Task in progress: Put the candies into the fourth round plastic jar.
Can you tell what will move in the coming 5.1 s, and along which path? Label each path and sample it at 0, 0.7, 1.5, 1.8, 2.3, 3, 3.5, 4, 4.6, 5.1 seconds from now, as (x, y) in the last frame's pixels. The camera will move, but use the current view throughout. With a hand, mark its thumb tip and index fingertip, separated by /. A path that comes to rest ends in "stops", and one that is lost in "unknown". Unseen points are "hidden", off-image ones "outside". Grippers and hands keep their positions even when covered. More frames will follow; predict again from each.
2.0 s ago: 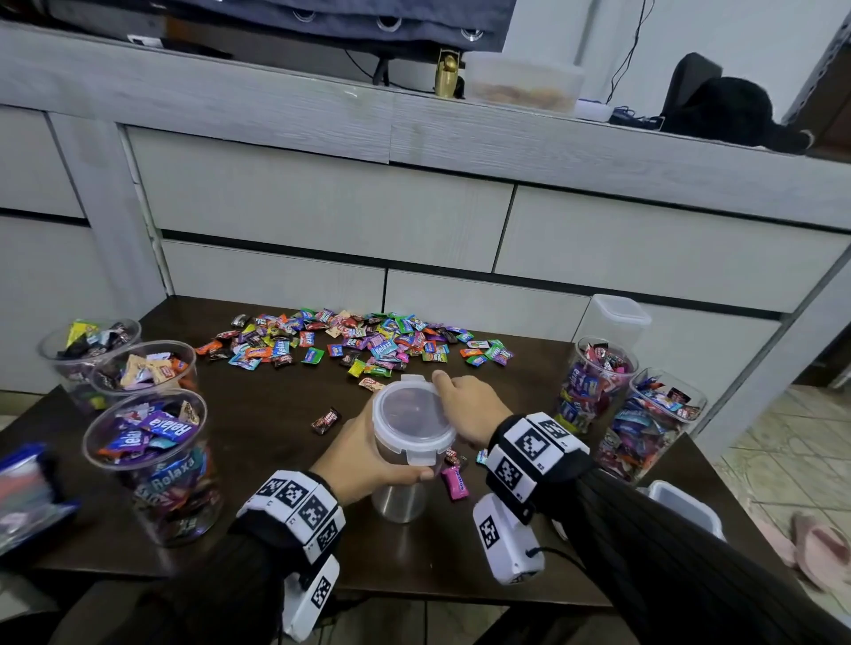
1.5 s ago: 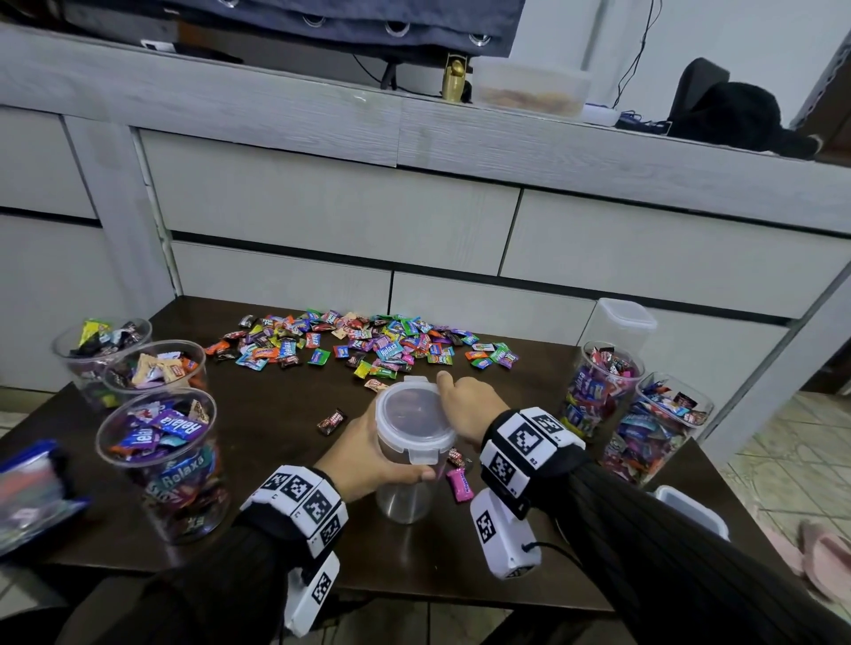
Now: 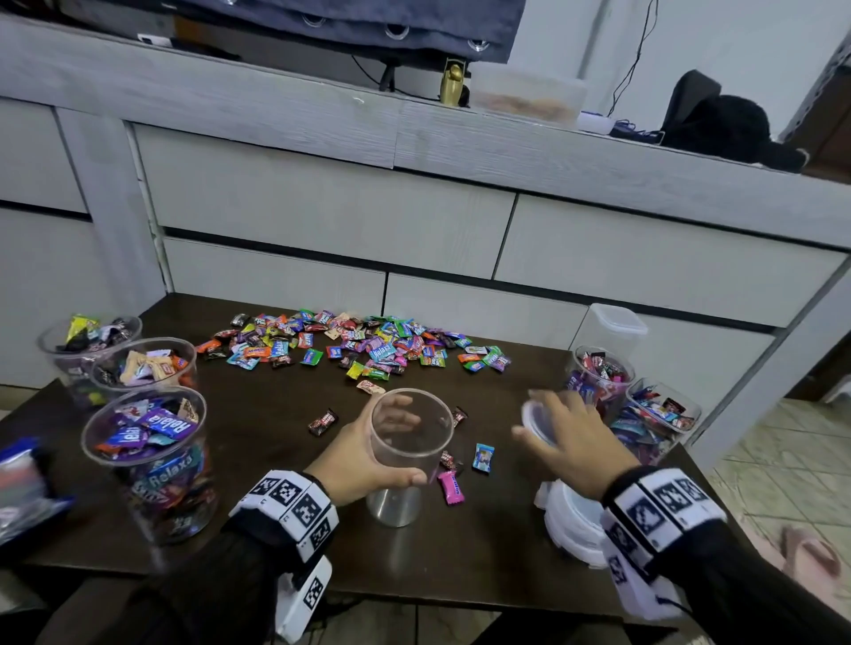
clear round plastic jar: (403, 460) (410, 484) stops
round clip-on jar lid: (539, 422) (566, 507) (612, 505) stops
handful of candies with red and yellow wrappers: hidden hidden hidden hidden hidden hidden (390, 394) (375, 375) (388, 309) (432, 385)
handful of candies with blue wrappers: hidden hidden hidden hidden hidden hidden (406, 411) (431, 395) (460, 360) (456, 366)
left hand: (428, 483)/(411, 403) (363, 427)/(395, 391) (391, 426)/(354, 381) (387, 393)/(358, 335) (396, 380)/(387, 341) (398, 406)/(394, 369) (397, 399)/(388, 379) (390, 366)/(372, 367) (406, 299)/(397, 324) (457, 387)/(447, 400)
right hand: (513, 427)/(529, 396) (525, 466)/(550, 424) (417, 422)/(447, 383) (403, 383)/(430, 338) (381, 367)/(391, 337) (400, 414)/(406, 371) (407, 406)/(402, 386) (431, 391)/(433, 374) (464, 365)/(465, 352) (461, 375)/(456, 358)

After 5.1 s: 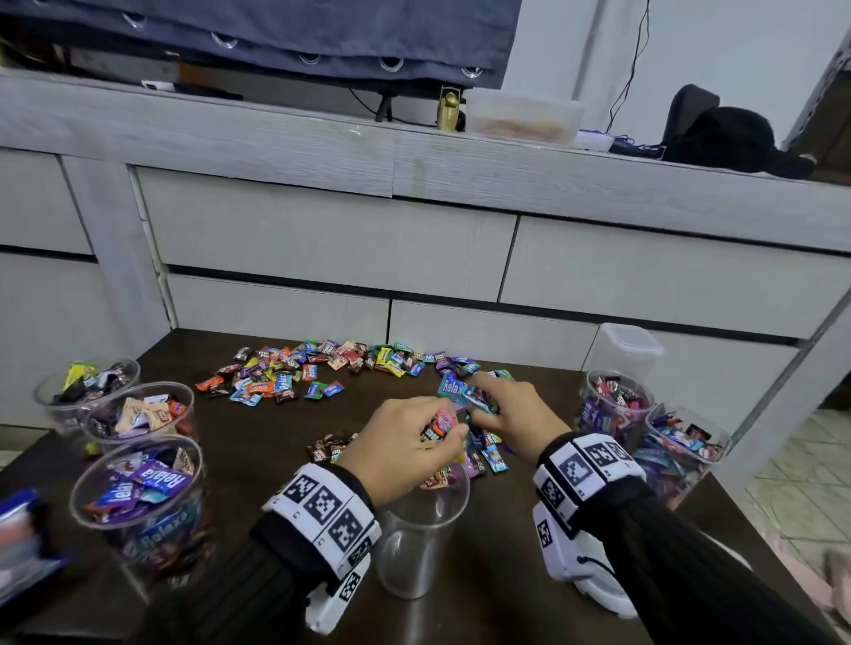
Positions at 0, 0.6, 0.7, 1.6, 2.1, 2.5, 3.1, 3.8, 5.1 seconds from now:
handful of candies with red and yellow wrappers: (437, 426) (451, 463) (454, 470) (407, 565) (407, 565) (407, 565) hidden hidden hidden
handful of candies with blue wrappers: (464, 394) (471, 392) (472, 394) (442, 374) (418, 465) (415, 487) (411, 539) stops
left hand: (464, 426)/(454, 441) (465, 474)/(459, 474) (465, 480)/(459, 477) (438, 462)/(405, 376) (449, 501)/(428, 417) (445, 534)/(420, 413) (439, 530)/(425, 429) (400, 447)/(358, 411) (396, 427)/(402, 401)
right hand: (468, 409)/(463, 391) (475, 402)/(475, 391) (474, 405)/(476, 396) (448, 392)/(446, 384) (420, 485)/(400, 455) (407, 499)/(379, 458) (425, 461)/(406, 456) (431, 455)/(473, 414) (408, 434)/(413, 402)

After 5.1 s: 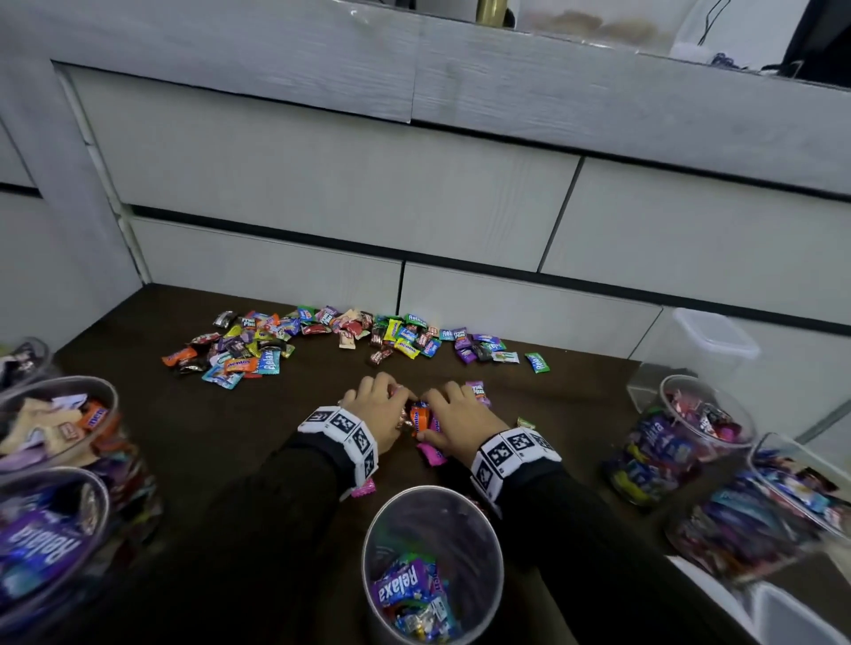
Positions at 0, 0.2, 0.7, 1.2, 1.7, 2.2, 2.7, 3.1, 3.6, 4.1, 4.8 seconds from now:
handful of candies with brown wrappers: (406, 412) (402, 414) (399, 423) (392, 437) (374, 382) (427, 352) (481, 496) (474, 522) (463, 537) (466, 549) outside
handful of candies with pink wrappers: (424, 420) (426, 421) (416, 432) (411, 454) (452, 411) (512, 371) (514, 379) (527, 370) (530, 366) (532, 358) (480, 382)
left hand: (402, 422)/(411, 390) (418, 434)/(412, 389) (403, 422)/(396, 399) (389, 425)/(387, 400) (385, 378)/(365, 379) (452, 344)/(438, 359) (503, 508)/(494, 484) (485, 535)/(491, 514) (488, 570)/(482, 523) (481, 591)/(472, 519) outside/(460, 468)
right hand: (416, 433)/(424, 392) (415, 433)/(424, 390) (413, 437)/(422, 412) (396, 463)/(410, 434) (439, 422)/(446, 409) (490, 378)/(498, 377) (488, 390)/(507, 400) (501, 381)/(517, 388) (507, 377)/(521, 385) (506, 367)/(521, 373) (443, 395)/(473, 417)

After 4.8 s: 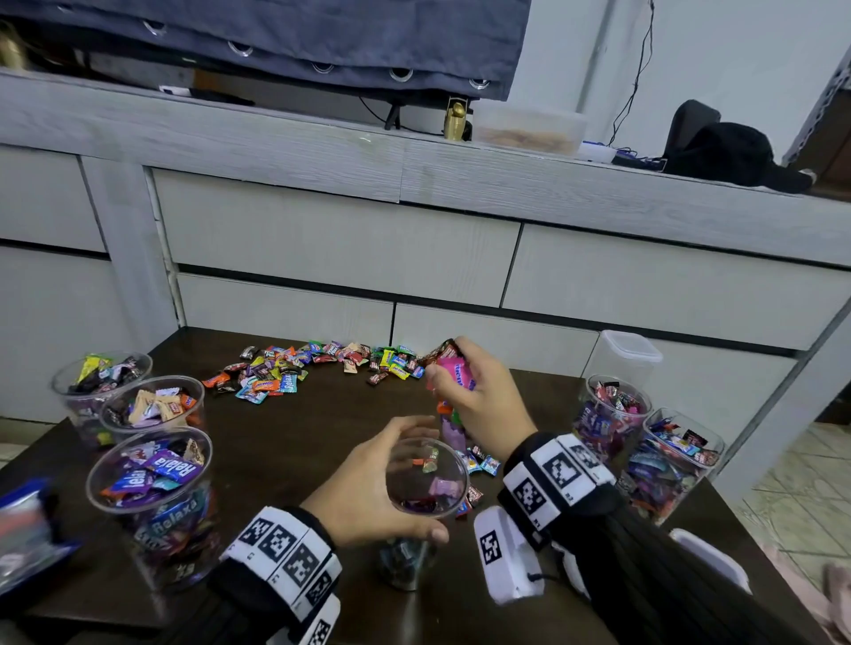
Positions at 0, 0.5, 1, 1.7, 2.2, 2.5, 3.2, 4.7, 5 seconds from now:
handful of candies with pink wrappers: (452, 368) (415, 449) (408, 470) (417, 507) stops
handful of candies with purple and pink wrappers: hidden hidden hidden hidden hidden hidden hidden (402, 415) (429, 409)
left hand: (449, 536)/(439, 417) (440, 537)/(423, 461) (437, 540)/(424, 459) (392, 480)/(379, 455) (408, 442)/(389, 412) (350, 362)/(312, 353) (364, 369)/(334, 350) (385, 427)/(377, 407) (391, 409)/(372, 407)
right hand: (427, 366)/(444, 373) (390, 450)/(401, 449) (391, 475)/(397, 467) (449, 493)/(489, 446) (431, 444)/(461, 408) (422, 401)/(456, 368) (375, 393)/(385, 363) (406, 428)/(401, 405) (416, 412)/(418, 404)

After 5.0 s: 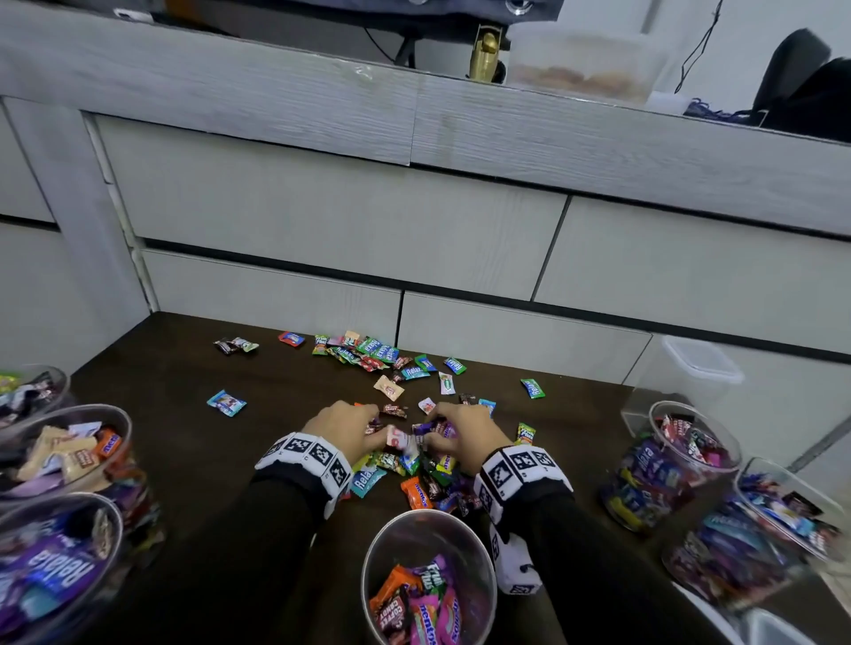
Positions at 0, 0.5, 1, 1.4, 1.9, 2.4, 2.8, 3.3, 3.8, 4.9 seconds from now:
handful of candies with dark and orange wrappers: (374, 427) (360, 370) (456, 499) (468, 555) (448, 569) (434, 580) (440, 584) (420, 625) hidden hidden
handful of candies with purple and pink wrappers: (440, 430) (484, 412) (506, 413) (507, 423) (510, 423) (511, 415) (508, 416) (464, 459) (421, 568) (428, 582)
left hand: (393, 427)/(371, 422) (382, 364)/(374, 377) (492, 499)/(476, 514) (496, 562)/(489, 554) (485, 578)/(491, 533) (478, 606)/(439, 575) (470, 600)/(456, 564) outside/(443, 474) outside/(439, 462) (362, 504)/(302, 459)
right hand: (424, 435)/(426, 422) (466, 416)/(468, 415) (482, 418)/(480, 418) (483, 429)/(480, 423) (484, 425)/(483, 419) (488, 416)/(487, 412) (484, 419)/(483, 414) (430, 467)/(425, 451) (381, 593)/(384, 564) (487, 549)/(556, 524)

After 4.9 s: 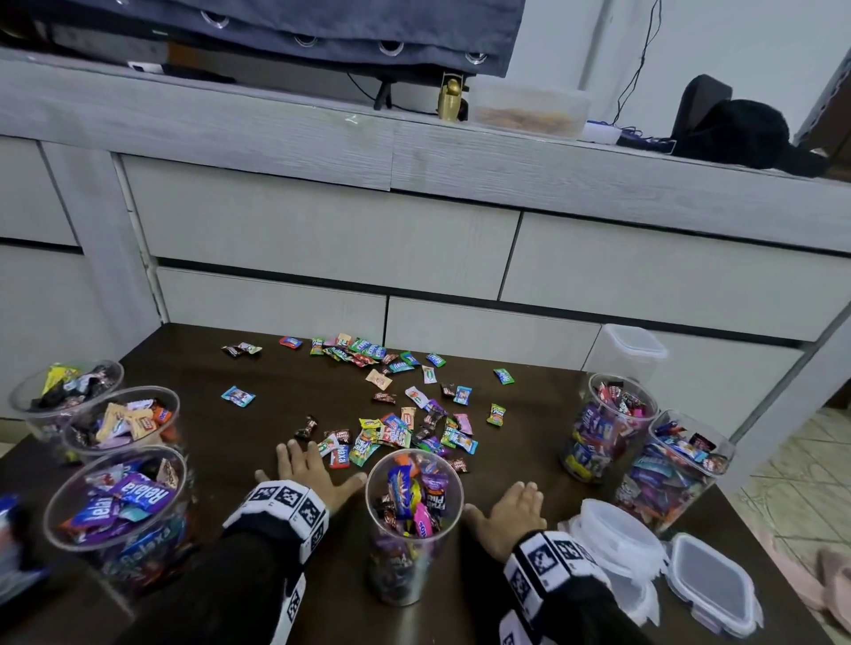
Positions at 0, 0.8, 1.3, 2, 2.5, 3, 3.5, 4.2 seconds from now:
handful of candies with green wrappers: hidden (392, 436) (393, 443) (405, 457) (369, 387) (402, 382) (433, 462) (430, 487)
handful of candies with red wrappers: hidden (415, 436) (415, 442) (416, 457) (461, 396) (459, 421) (465, 428) (468, 450)
left hand: (360, 471)/(308, 439) (402, 451)/(406, 400) (410, 459)/(413, 406) (400, 457)/(401, 438) (382, 382)/(369, 390) (424, 378)/(405, 354) (455, 470)/(431, 455) (453, 495)/(451, 458)
right hand: (466, 500)/(522, 479) (401, 461)/(418, 398) (402, 458)/(416, 413) (410, 473)/(419, 452) (449, 400)/(458, 407) (455, 427)/(469, 427) (461, 434)/(476, 433) (457, 457)/(474, 438)

